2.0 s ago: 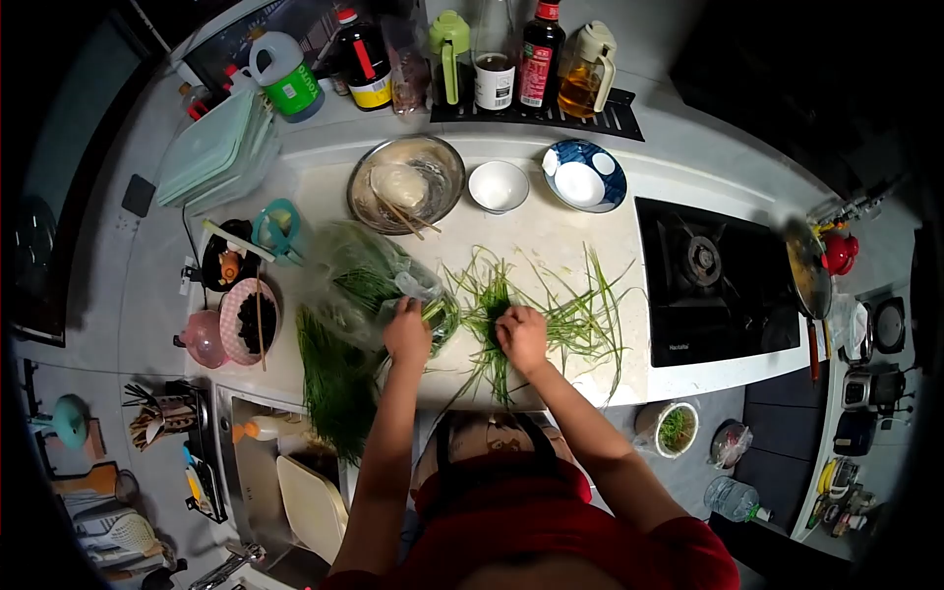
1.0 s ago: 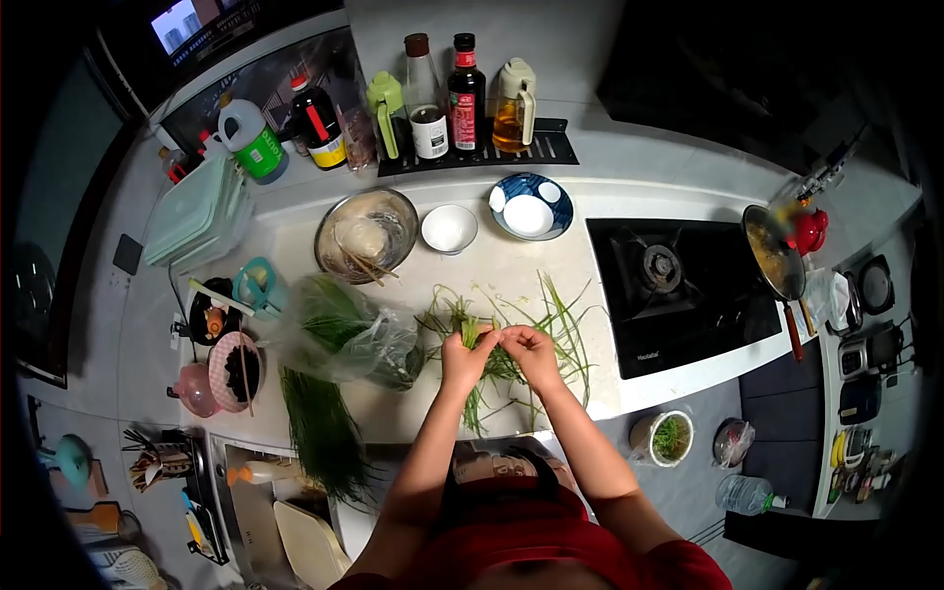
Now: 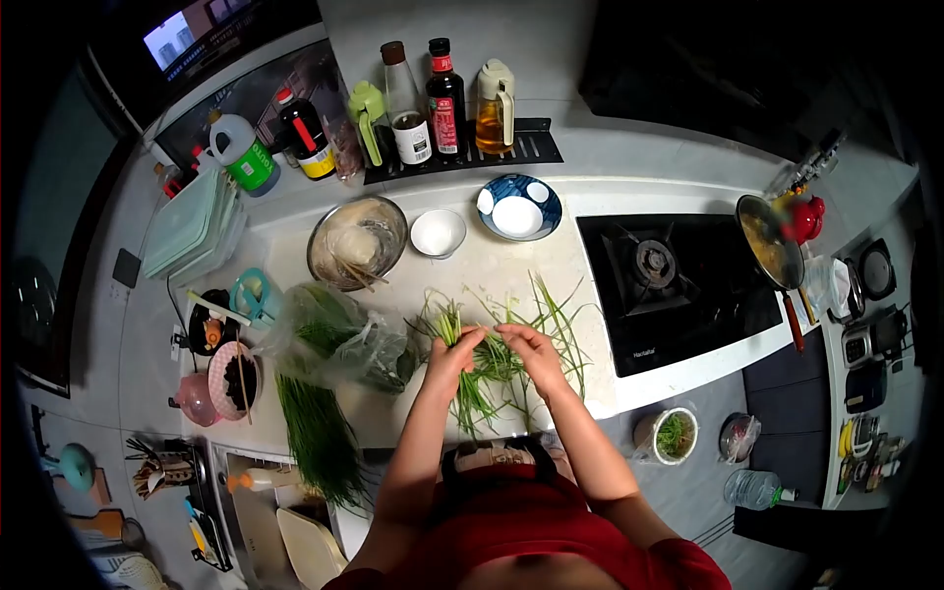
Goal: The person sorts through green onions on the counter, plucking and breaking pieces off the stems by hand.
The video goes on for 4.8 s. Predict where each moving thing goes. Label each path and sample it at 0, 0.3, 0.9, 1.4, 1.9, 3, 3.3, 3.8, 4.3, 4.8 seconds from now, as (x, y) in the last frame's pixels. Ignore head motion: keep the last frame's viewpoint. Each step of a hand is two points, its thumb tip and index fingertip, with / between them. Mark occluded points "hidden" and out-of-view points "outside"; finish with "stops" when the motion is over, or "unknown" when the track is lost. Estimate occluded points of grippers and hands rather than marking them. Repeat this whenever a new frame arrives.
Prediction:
bunch of green onions: (459, 358) (452, 360) (453, 362) (449, 365) (455, 363) (401, 371) (407, 367) (405, 368) (437, 364) (445, 367)
left hand: (480, 329)/(483, 332) (454, 321)/(455, 325) (478, 338)/(478, 343) (468, 342)/(468, 345) (476, 342)/(475, 335) (412, 353)/(417, 350) (421, 350)/(426, 348) (419, 354)/(423, 350) (458, 350)/(454, 342) (468, 352)/(467, 351)
right hand: (509, 336)/(500, 332) (493, 348)/(491, 346) (491, 361)/(482, 360) (508, 348)/(498, 344) (513, 345)/(504, 342) (510, 353)/(499, 340) (511, 354)/(508, 349) (497, 362)/(494, 355) (488, 353)/(483, 352) (487, 354)/(481, 355)

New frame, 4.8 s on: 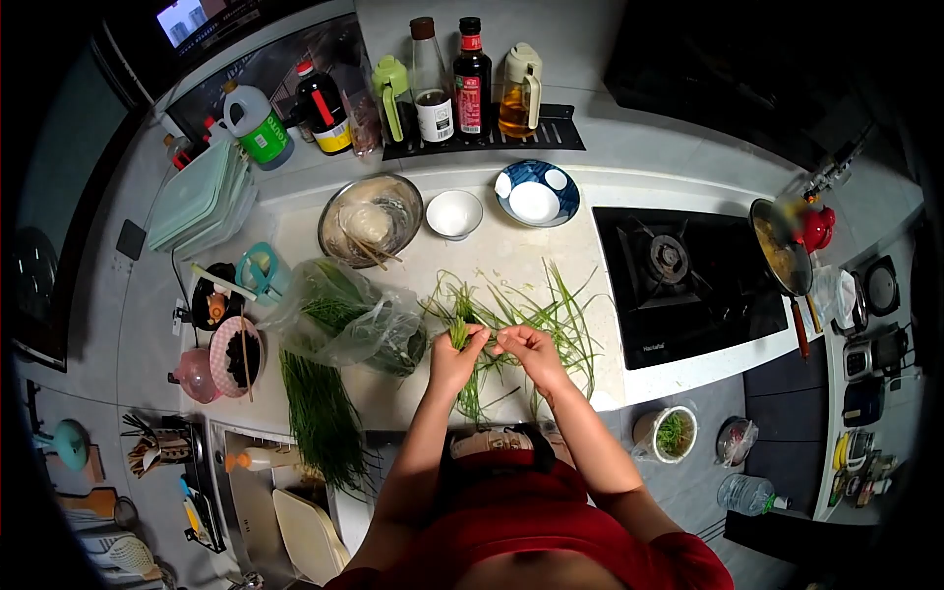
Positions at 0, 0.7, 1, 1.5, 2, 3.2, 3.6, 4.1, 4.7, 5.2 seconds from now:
bunch of green onions: (460, 348) (460, 348) (461, 348) (452, 341) (457, 341) (466, 347) (459, 336) (468, 341) (401, 334) (398, 350)
left hand: (485, 334)/(483, 333) (488, 334)/(485, 336) (485, 333)/(483, 334) (467, 322)/(471, 325) (473, 323)/(472, 325) (489, 328)/(490, 333) (474, 319)/(471, 323) (492, 325)/(488, 325) (405, 316)/(419, 319) (402, 333)/(417, 340)
right hand: (504, 337)/(497, 337) (505, 345)/(500, 344) (504, 347)/(499, 347) (507, 347)/(502, 348) (503, 349)/(499, 351) (506, 341)/(495, 349) (513, 338)/(501, 345) (509, 340)/(500, 343) (510, 349)/(510, 343) (468, 328)/(479, 324)

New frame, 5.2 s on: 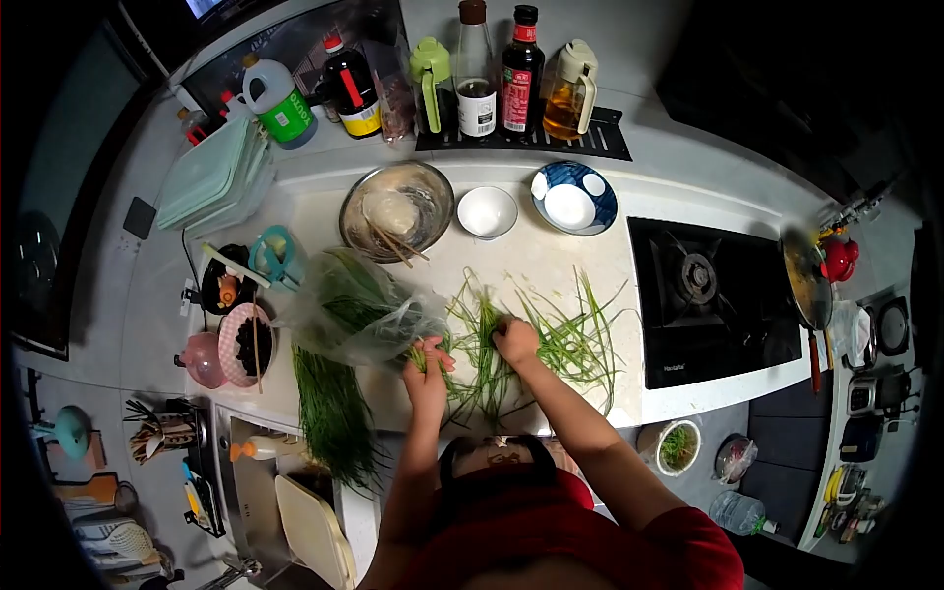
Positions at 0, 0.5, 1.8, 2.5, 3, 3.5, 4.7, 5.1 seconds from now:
bunch of green onions: (423, 361) (479, 327) (508, 338) (500, 331) (511, 343) (512, 343) (508, 349) (492, 348)
left hand: (429, 344)/(445, 351) (503, 311)/(496, 309) (536, 334)/(531, 330) (531, 324)/(522, 318) (539, 337)/(534, 336) (536, 337)/(532, 336) (536, 328)/(534, 330) (513, 309)/(509, 318)
right hand: (492, 334)/(504, 330) (521, 346)/(527, 342) (553, 338)/(541, 337) (565, 343)/(551, 351) (551, 350)/(544, 346) stops

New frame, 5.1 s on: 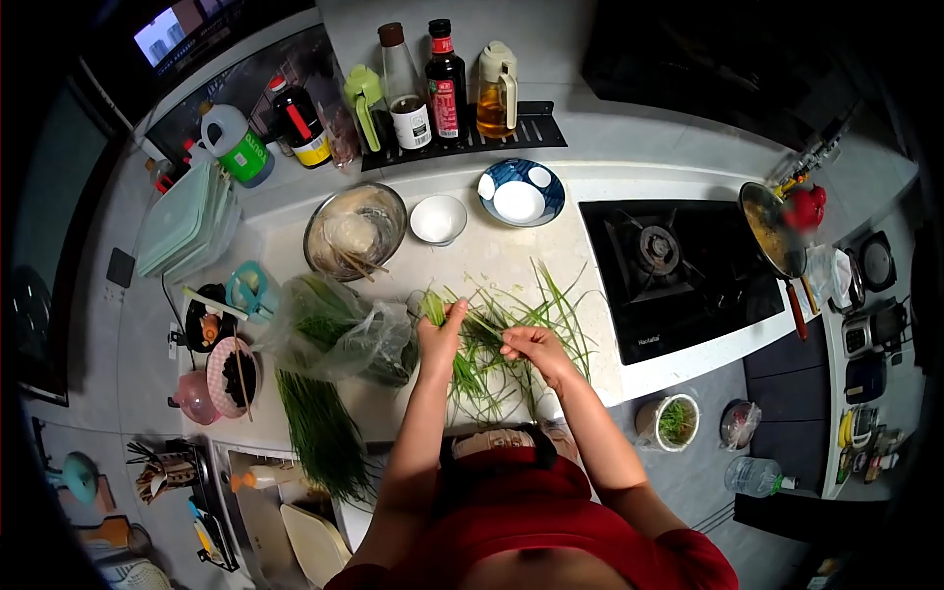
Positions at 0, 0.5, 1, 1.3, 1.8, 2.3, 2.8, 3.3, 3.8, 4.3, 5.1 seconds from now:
bunch of green onions: (450, 342) (435, 343) (395, 341) (374, 362) (402, 350) (445, 336) (451, 341) (450, 334) (444, 330) (453, 338) (426, 322)
left hand: (464, 301)/(463, 312) (443, 301)/(444, 313) (394, 320)/(402, 321) (374, 341)/(384, 354) (418, 334)/(416, 338) (467, 312)/(463, 311) (475, 322)/(475, 322) (464, 318)/(456, 319) (469, 318)/(463, 313) (479, 321)/(479, 321) (443, 318)/(434, 323)
right hand: (509, 336)/(503, 335) (527, 331)/(534, 321) (503, 343)/(503, 335) (457, 333)/(468, 333) (460, 336)/(464, 338) (495, 343)/(499, 332) (492, 333)/(490, 329) (497, 334)/(493, 334) (505, 332)/(495, 333) (491, 330)/(484, 333) (512, 316)/(502, 316)

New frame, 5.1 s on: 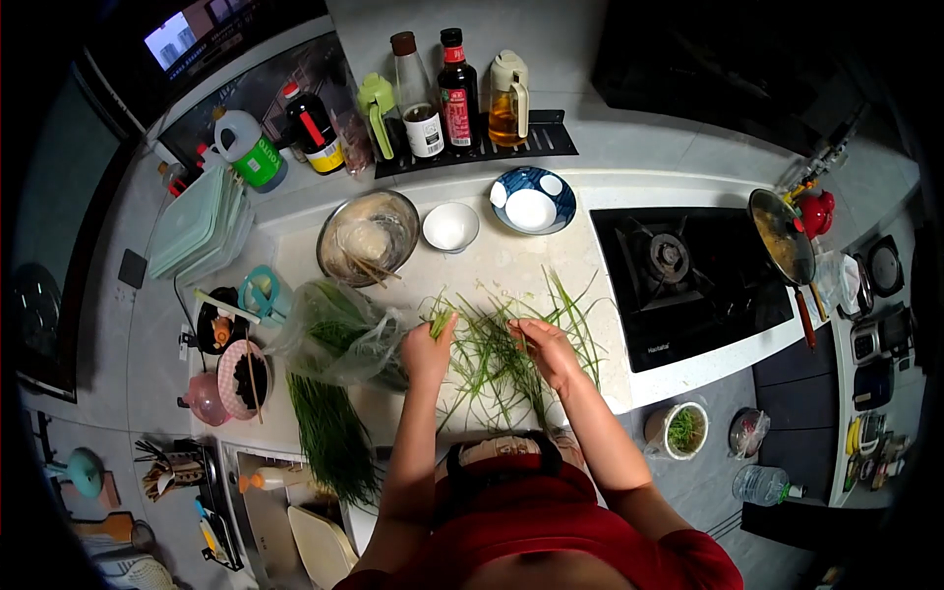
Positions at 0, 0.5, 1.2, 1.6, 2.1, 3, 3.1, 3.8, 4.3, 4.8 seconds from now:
bunch of green onions: (438, 329) (420, 349) (414, 369) (448, 351) (459, 355) (461, 346) (457, 341) (461, 349) (446, 337) (419, 363)
left hand: (455, 325)/(446, 330) (423, 325)/(433, 336) (420, 343)/(420, 339) (466, 324)/(463, 334) (477, 327)/(482, 331) (485, 335)/(481, 336) (476, 330)/(471, 329) (490, 334)/(486, 335) (464, 338)/(453, 341) (433, 342)/(436, 346)
right hand: (524, 323)/(513, 323) (523, 348)/(524, 333) (490, 351)/(497, 349) (499, 348)/(501, 343) (514, 338)/(510, 334) (504, 342)/(500, 341) (505, 345)/(500, 346) (502, 347)/(494, 352) (510, 343)/(503, 348) (474, 348)/(469, 348)

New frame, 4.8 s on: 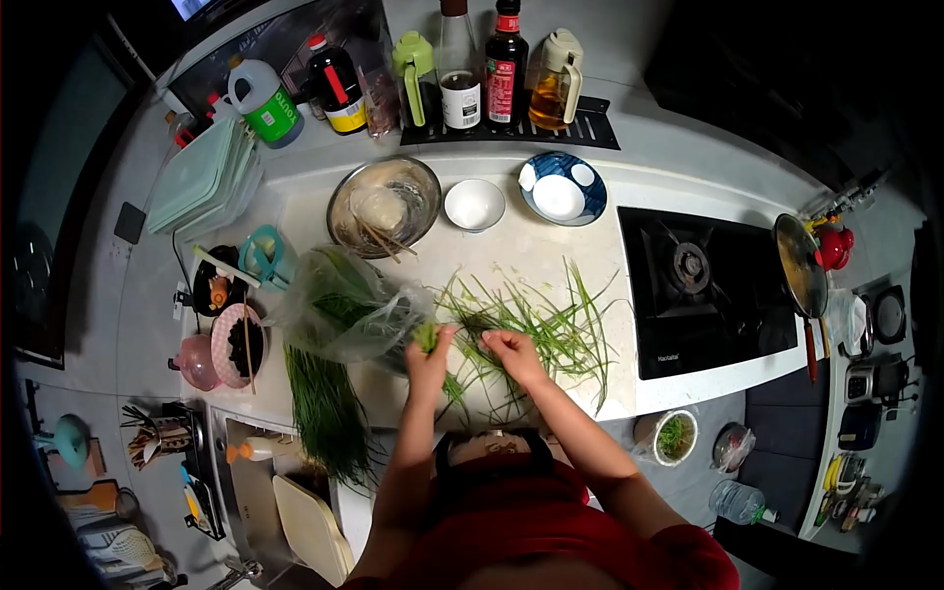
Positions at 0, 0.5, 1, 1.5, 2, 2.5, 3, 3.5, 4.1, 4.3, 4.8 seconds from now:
bunch of green onions: (431, 350) (412, 358) (480, 335) (485, 327) (488, 334) (462, 317) (491, 337) (468, 344) (403, 350) (395, 356) (405, 355)
left hand: (448, 330)/(450, 334) (419, 332)/(426, 342) (510, 324)/(505, 320) (497, 317)/(487, 312) (515, 326)/(507, 320) (487, 307)/(482, 303) (522, 318)/(518, 318) (479, 304)/(480, 311) (398, 322)/(411, 318) (394, 332)/(404, 332) (417, 337)/(421, 349)
right hand: (489, 338)/(483, 338) (492, 320)/(497, 314) (522, 334)/(517, 331) (537, 348)/(530, 347) (543, 344)/(532, 348) (544, 343)/(532, 351) (544, 333)/(527, 342) (540, 340)/(529, 342) (505, 338)/(508, 337) (479, 327)/(481, 325) (483, 298)/(482, 297)

